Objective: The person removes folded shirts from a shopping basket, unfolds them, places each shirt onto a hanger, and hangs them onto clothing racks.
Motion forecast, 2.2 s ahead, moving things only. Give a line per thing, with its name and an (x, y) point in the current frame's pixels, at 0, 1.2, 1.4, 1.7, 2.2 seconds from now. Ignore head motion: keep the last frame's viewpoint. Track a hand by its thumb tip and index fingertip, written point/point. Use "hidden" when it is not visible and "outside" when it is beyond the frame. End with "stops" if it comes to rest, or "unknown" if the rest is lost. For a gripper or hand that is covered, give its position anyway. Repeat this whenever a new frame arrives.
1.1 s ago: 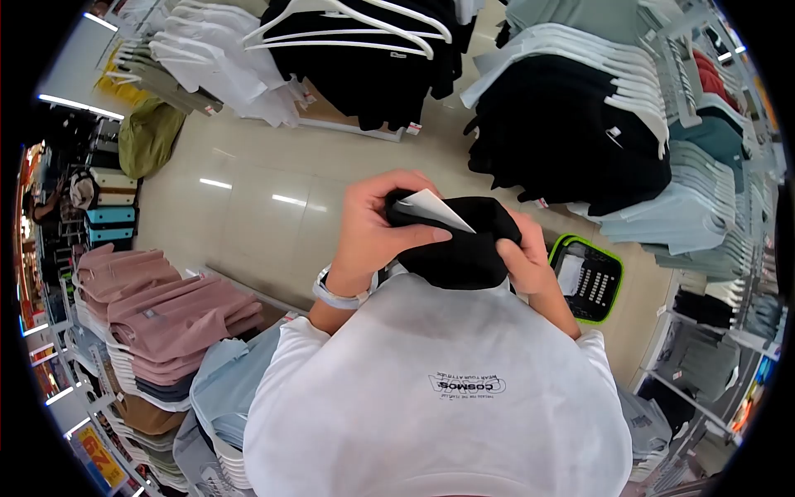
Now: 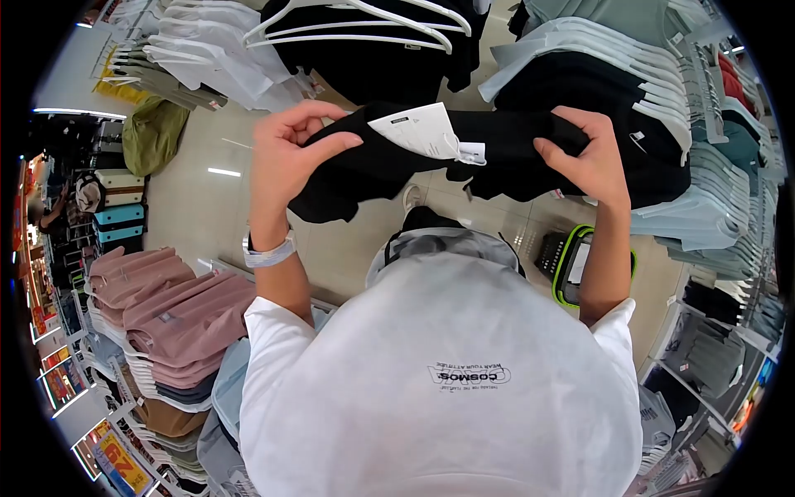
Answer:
black shirt with white tag: (447, 147) (421, 158) (419, 139) (419, 137) (362, 73)
left hand: (353, 137)/(340, 123) (340, 159)/(317, 165) (336, 139)/(323, 147) (378, 156)/(374, 138) (326, 89)/(320, 110)
right hand: (541, 141)/(549, 135) (531, 130)/(519, 127) (516, 121)/(504, 116) (469, 109)/(454, 109) (410, 5)/(410, 1)

